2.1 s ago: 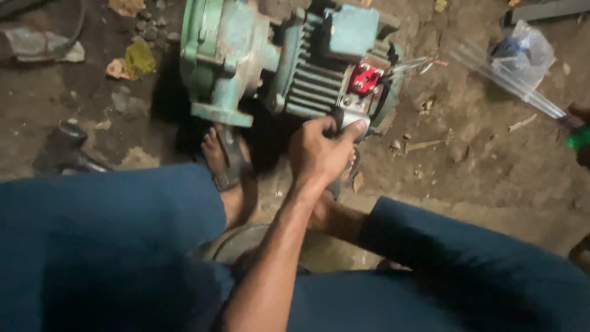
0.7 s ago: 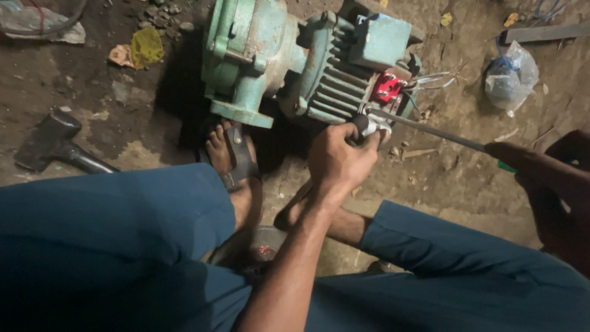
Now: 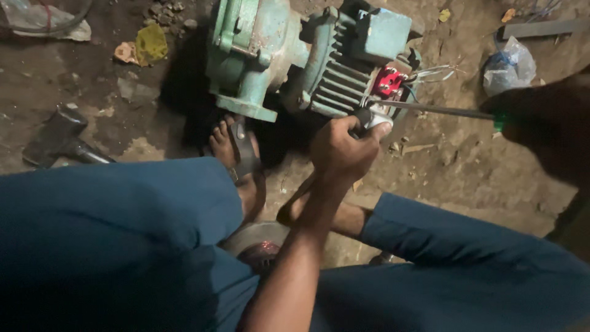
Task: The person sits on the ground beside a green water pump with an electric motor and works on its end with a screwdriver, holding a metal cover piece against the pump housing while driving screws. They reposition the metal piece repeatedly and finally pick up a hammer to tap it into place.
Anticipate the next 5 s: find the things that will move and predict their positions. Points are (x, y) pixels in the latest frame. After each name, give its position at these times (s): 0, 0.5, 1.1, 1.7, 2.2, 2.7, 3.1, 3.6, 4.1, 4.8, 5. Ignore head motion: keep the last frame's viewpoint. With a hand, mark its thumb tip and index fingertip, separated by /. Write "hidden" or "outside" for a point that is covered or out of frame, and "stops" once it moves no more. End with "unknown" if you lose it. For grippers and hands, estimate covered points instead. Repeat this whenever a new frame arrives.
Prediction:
green-handled screwdriver: (466, 113) (483, 102) (485, 95) (476, 111) (477, 109) (471, 106) (466, 122) (452, 117) (472, 97) (404, 107) (428, 95)
curved silver metal clamp: (376, 119) (376, 117) (375, 115) (376, 116) (377, 117) (376, 118) (376, 117) (371, 119) (370, 122) (362, 124) (361, 128)
left hand: (389, 126)/(369, 130) (390, 125)/(371, 129) (389, 124)/(370, 142) (390, 124)/(373, 135) (389, 123)/(370, 138) (388, 121)/(370, 136) (384, 122)/(365, 135) (379, 123)/(360, 134) (378, 128)/(359, 150) (369, 130)/(355, 147) (366, 134)/(350, 151)
right hand: (495, 133)/(483, 105) (510, 118)/(510, 98) (522, 110)/(528, 91) (507, 118)/(505, 105) (518, 123)/(500, 103) (499, 120)/(508, 110) (496, 138)/(504, 136) (483, 153)/(494, 113) (479, 133)/(491, 122) (395, 109)/(401, 109) (459, 66)/(468, 58)

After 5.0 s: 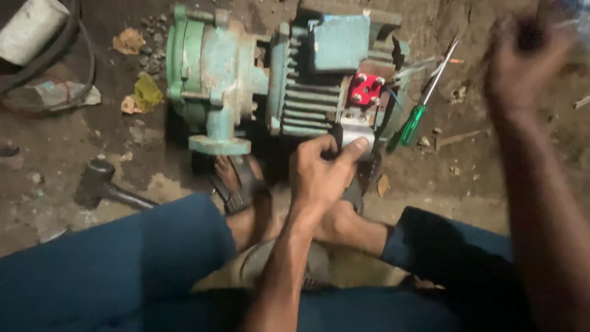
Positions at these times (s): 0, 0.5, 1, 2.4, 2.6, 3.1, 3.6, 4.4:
left hand: (360, 144)/(346, 165) (349, 152)/(334, 149) (374, 95)/(356, 85) (356, 141)/(345, 149) (356, 140)/(331, 135) (363, 140)/(346, 104) (362, 141)/(338, 102) (367, 141)/(334, 101)
right hand: (481, 37)/(492, 23) (357, 136)/(334, 118) (321, 117)/(311, 107) (371, 128)/(371, 117) (371, 127)/(369, 117) (372, 129)/(369, 116) (366, 126)/(367, 114) (378, 123)/(381, 118)

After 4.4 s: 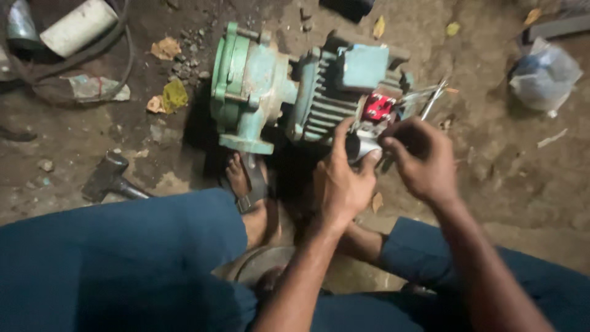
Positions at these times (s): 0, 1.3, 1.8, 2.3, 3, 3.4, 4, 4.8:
curved silver metal clamp: (364, 145) (362, 150) (359, 166) (347, 162) (353, 168) (355, 168) (360, 172) (363, 177)
left hand: (378, 154)/(351, 117) (374, 170)/(370, 127) (373, 163)/(373, 154) (345, 144)/(345, 139) (350, 147)/(343, 150) (355, 151)/(349, 152) (363, 171)/(359, 153) (371, 173)/(368, 154)
right hand: (386, 141)/(389, 136) (396, 161)/(391, 145) (377, 167)/(378, 164) (395, 156)/(386, 145) (369, 166)/(367, 154) (370, 164)/(369, 154) (382, 160)/(379, 157) (381, 164)/(381, 153)

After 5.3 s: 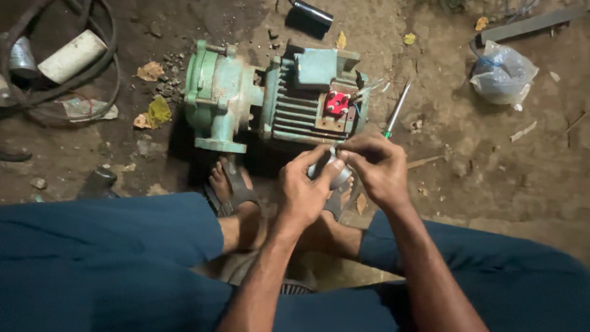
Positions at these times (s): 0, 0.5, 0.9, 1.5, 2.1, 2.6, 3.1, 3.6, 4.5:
green-handled screwdriver: (392, 123) (392, 123) (392, 123) (392, 123) (392, 123) (392, 123) (393, 132) (398, 146) (360, 132)
curved silver metal clamp: (333, 170) (334, 166) (335, 165) (333, 166) (335, 156) (335, 153) (327, 159) (311, 154) (295, 144)
left hand: (339, 162)/(334, 149) (347, 167)/(336, 146) (346, 166)/(335, 143) (346, 167)/(335, 147) (350, 153)/(335, 140) (344, 153)/(331, 141) (331, 160)/(324, 146) (318, 152)/(315, 136) (307, 142)/(297, 131)
right hand: (343, 156)/(344, 149) (349, 154)/(354, 149) (349, 154)/(354, 142) (344, 152)/(346, 145) (345, 140)/(346, 135) (402, 129)/(407, 130) (382, 140)/(402, 131) (363, 152)/(373, 158) (311, 149)/(329, 147)

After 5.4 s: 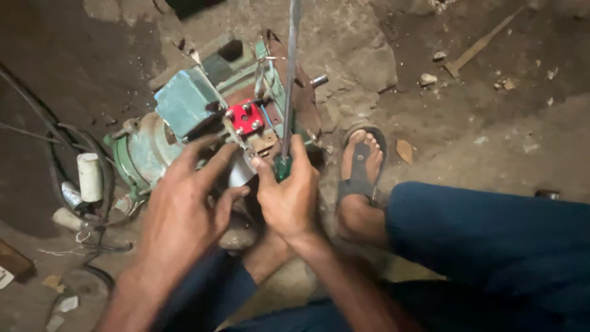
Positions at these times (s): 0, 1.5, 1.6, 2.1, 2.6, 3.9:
green-handled screwdriver: (289, 101) (286, 113) (276, 119) (300, 82) (277, 53) (329, 126)
curved silver metal clamp: (238, 169) (254, 205) (258, 223) (298, 247) (302, 149) (286, 224)
left hand: (243, 192)/(232, 142) (279, 225)/(241, 190) (284, 257)/(238, 221) (289, 289)/(229, 255) (308, 160)/(296, 150) (290, 247)/(238, 228)
right hand: (257, 158)/(274, 141) (270, 184)/(278, 159) (279, 201)/(273, 170) (322, 199)/(325, 188) (301, 124)/(306, 111) (316, 187)/(323, 173)

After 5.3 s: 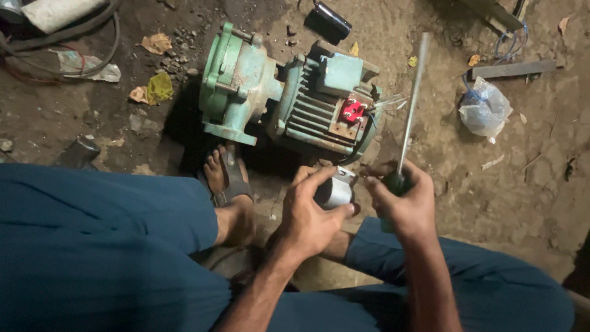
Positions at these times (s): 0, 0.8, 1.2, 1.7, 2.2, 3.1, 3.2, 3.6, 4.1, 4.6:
green-handled screwdriver: (407, 138) (380, 143) (368, 139) (374, 138) (386, 147) (382, 133) (380, 130) (380, 123) (376, 117) (382, 117)
curved silver metal clamp: (336, 189) (330, 191) (334, 193) (336, 193) (340, 189) (345, 180) (347, 173) (347, 159) (342, 151) (346, 153)
left hand: (352, 208)/(336, 170) (345, 208)/(333, 180) (348, 208)/(335, 178) (351, 208)/(338, 176) (355, 201)/(346, 170) (363, 183)/(338, 156) (363, 178)/(335, 155) (362, 163)/(341, 151) (357, 152)/(336, 160) (359, 158)/(332, 168)
right hand: (367, 179)/(370, 173) (354, 187)/(361, 177) (349, 191)/(357, 184) (352, 190)/(357, 180) (359, 184)/(366, 180) (364, 179)/(369, 175) (363, 170)/(368, 169) (361, 153)/(363, 154) (354, 145)/(359, 149) (359, 147)/(366, 152)

